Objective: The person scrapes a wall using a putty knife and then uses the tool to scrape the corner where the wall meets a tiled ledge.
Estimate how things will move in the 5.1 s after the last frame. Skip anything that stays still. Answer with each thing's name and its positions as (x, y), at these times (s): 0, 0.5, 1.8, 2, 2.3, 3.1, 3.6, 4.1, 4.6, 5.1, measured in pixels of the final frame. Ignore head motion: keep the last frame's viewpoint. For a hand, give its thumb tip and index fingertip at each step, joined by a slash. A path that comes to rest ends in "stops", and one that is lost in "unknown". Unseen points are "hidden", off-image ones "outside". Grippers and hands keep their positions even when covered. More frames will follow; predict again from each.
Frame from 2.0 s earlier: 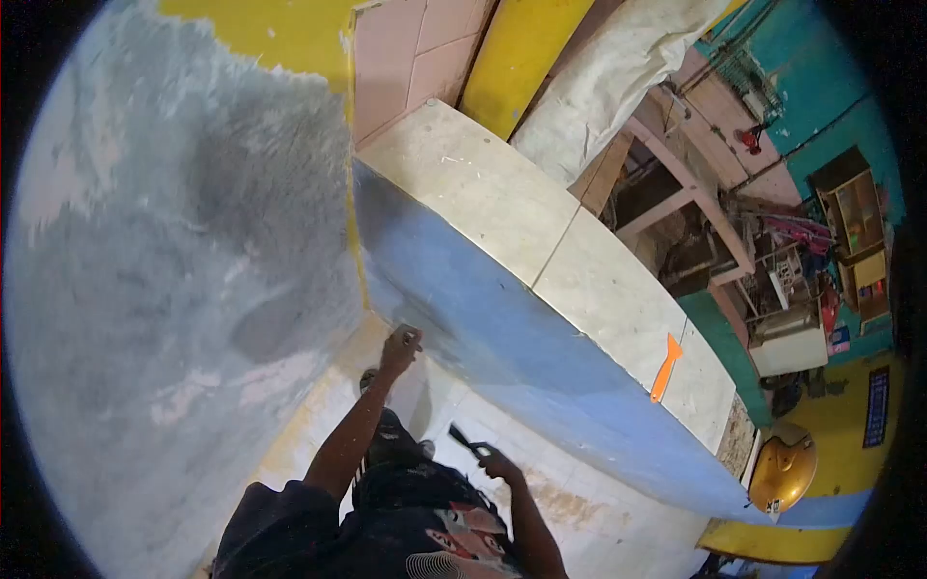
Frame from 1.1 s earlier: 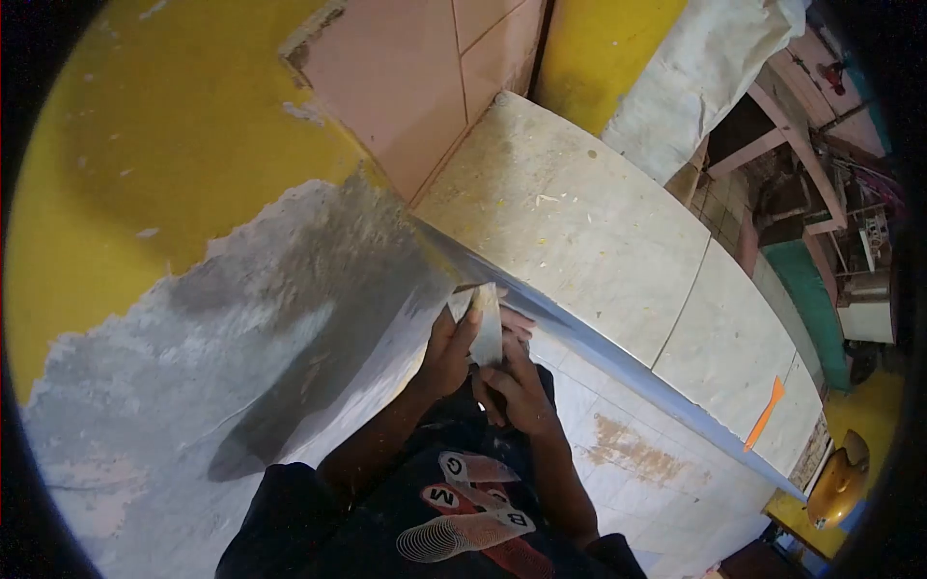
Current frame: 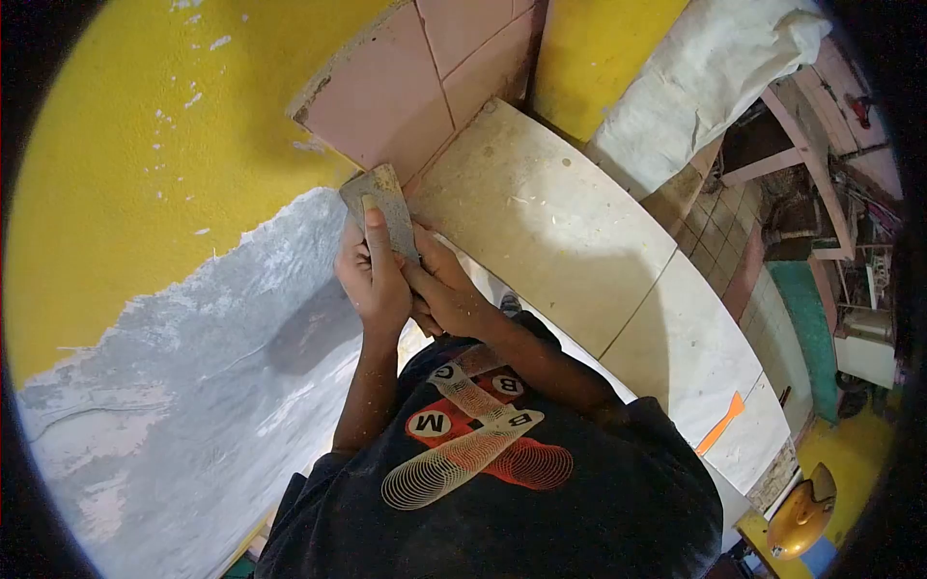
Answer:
metal putty knife with black handle: (397, 234) (396, 234) (399, 252) (397, 248) (395, 244) (399, 241) (378, 235) (378, 232) (387, 236) (406, 249)
left hand: (370, 213)/(392, 205) (369, 205)/(390, 214) (368, 216)/(388, 217) (368, 218)/(388, 216) (361, 215)/(385, 214) (364, 206)/(382, 202) (337, 194)/(364, 208) (336, 190)/(362, 197) (359, 197)/(369, 227) (377, 203)/(392, 234)
right hand: (397, 258)/(381, 225) (392, 256)/(382, 214) (391, 267)/(403, 199) (390, 263)/(399, 196) (389, 259)/(399, 187) (391, 251)/(403, 172) (372, 254)/(387, 167) (370, 248)/(383, 162) (382, 248)/(389, 165) (397, 249)/(407, 179)

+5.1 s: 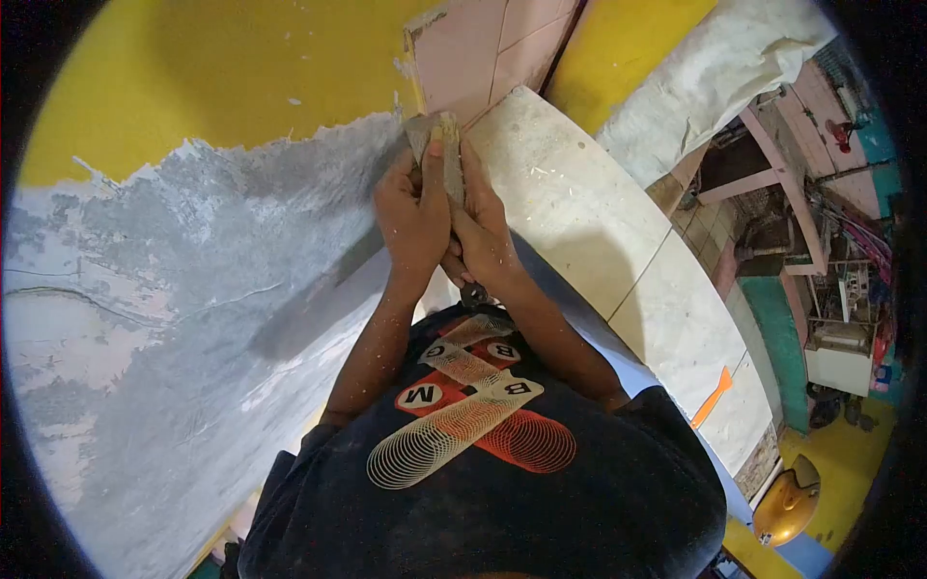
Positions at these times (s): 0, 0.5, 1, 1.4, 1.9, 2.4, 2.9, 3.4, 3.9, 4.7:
metal putty knife with black handle: (452, 188) (449, 171) (448, 181) (449, 170) (450, 171) (447, 181) (454, 184) (455, 181) (451, 188) (432, 193)
left hand: (438, 137)/(439, 173) (434, 129)/(436, 148) (430, 129)/(432, 160) (434, 114)/(439, 145) (434, 121)/(441, 142) (431, 130)/(440, 147) (437, 126)/(446, 152) (434, 119)/(445, 138) (434, 140)/(438, 168) (422, 155)/(417, 180)
right hand: (443, 187)/(457, 129) (444, 192)/(454, 129) (436, 193)/(451, 129) (442, 186)/(454, 119) (441, 184)/(451, 117) (434, 192)/(447, 125) (436, 193)/(451, 129) (442, 182)/(451, 121) (435, 193)/(454, 132) (422, 207)/(428, 156)

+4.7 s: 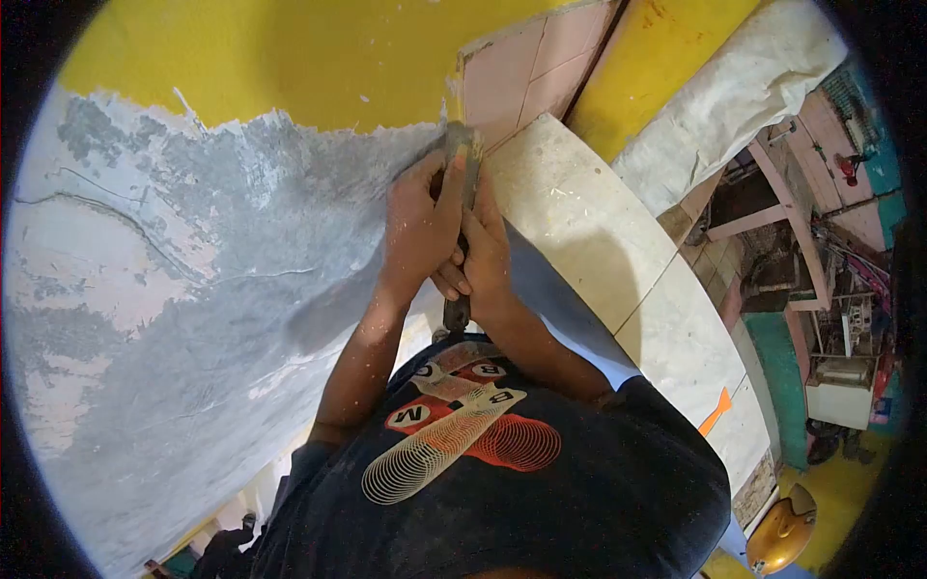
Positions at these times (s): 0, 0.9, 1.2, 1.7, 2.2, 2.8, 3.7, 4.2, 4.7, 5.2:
metal putty knife with black handle: (465, 200) (463, 207) (464, 206) (480, 200) (485, 185) (484, 181) (467, 319) (444, 273) (437, 273) (440, 264)
left hand: (459, 164)/(452, 187) (462, 157)/(444, 180) (466, 151)/(447, 176) (470, 165)/(461, 203) (469, 158)/(472, 188) (465, 145)/(476, 177) (413, 294)/(418, 310) (423, 297)/(454, 299) (419, 276)/(450, 282) (428, 275)/(450, 274)
right hand: (456, 210)/(463, 167) (465, 195)/(446, 182) (477, 186)/(459, 203) (479, 198)/(463, 188) (472, 185)/(473, 165) (471, 179)/(480, 154) (457, 309)/(463, 296) (433, 275)/(445, 256) (425, 264)/(449, 241) (435, 263)/(443, 248)

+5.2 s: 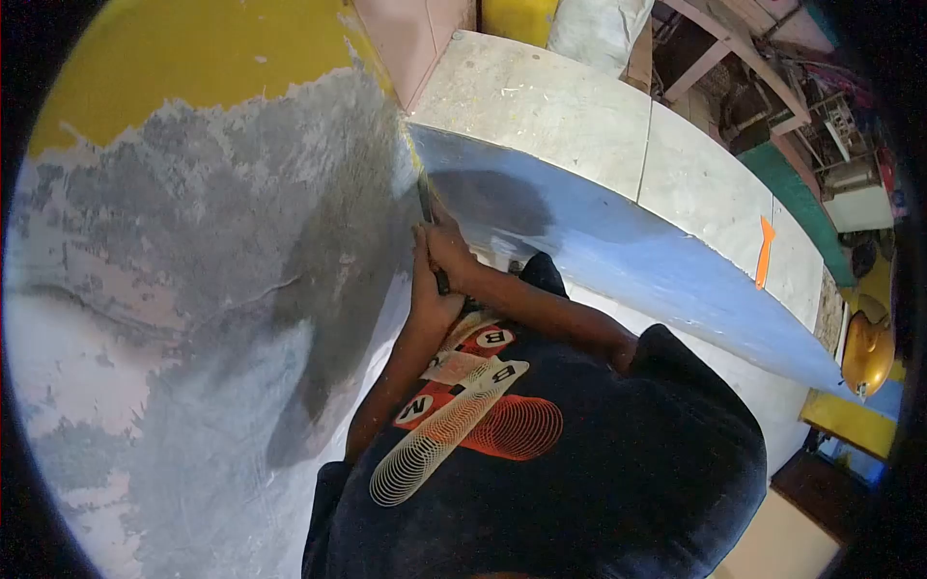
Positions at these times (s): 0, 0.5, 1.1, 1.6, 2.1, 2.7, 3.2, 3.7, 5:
right hand: (422, 222)/(424, 206) (421, 221)/(421, 204) (418, 222)/(416, 210) (422, 232)/(423, 209) (423, 229)/(424, 207) (421, 226)/(425, 200) (419, 223)/(416, 199) (422, 224)/(422, 180) (414, 210)/(407, 187)

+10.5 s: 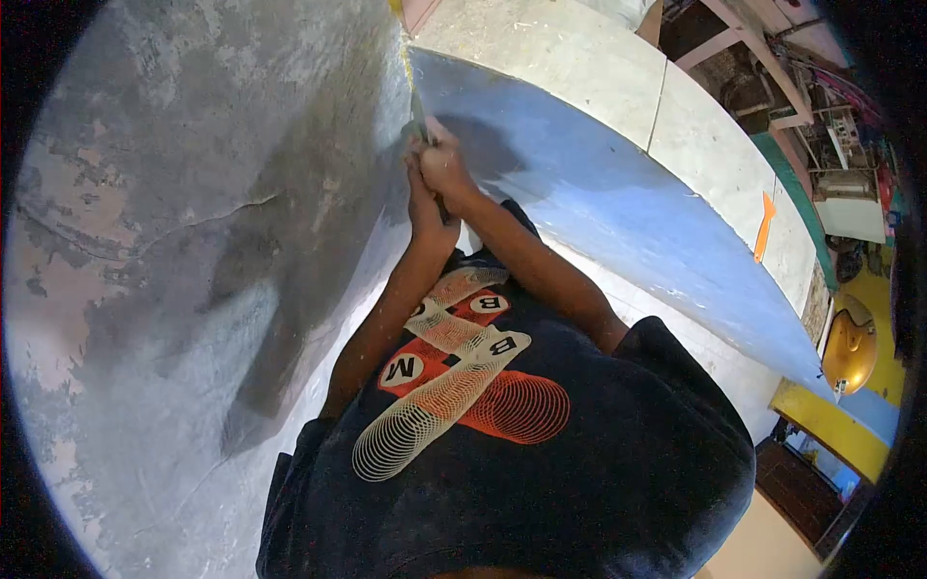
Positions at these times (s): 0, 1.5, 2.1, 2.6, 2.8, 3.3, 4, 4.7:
metal putty knife with black handle: (427, 145) (432, 124) (423, 118) (429, 130) (438, 158) (437, 136) (426, 120) (432, 114)
left hand: (410, 159)/(433, 151) (412, 151)/(453, 140) (416, 156)/(440, 140) (409, 154)/(434, 130) (426, 178)/(448, 165) (419, 167)/(446, 151) (404, 145)/(434, 137) (412, 148)/(439, 140)
right hand: (413, 140)/(407, 120) (419, 127)/(412, 110) (410, 121)/(415, 74) (417, 127)/(422, 95) (425, 158)/(430, 133) (429, 130)/(440, 94) (412, 111)/(416, 95) (420, 123)/(413, 102)

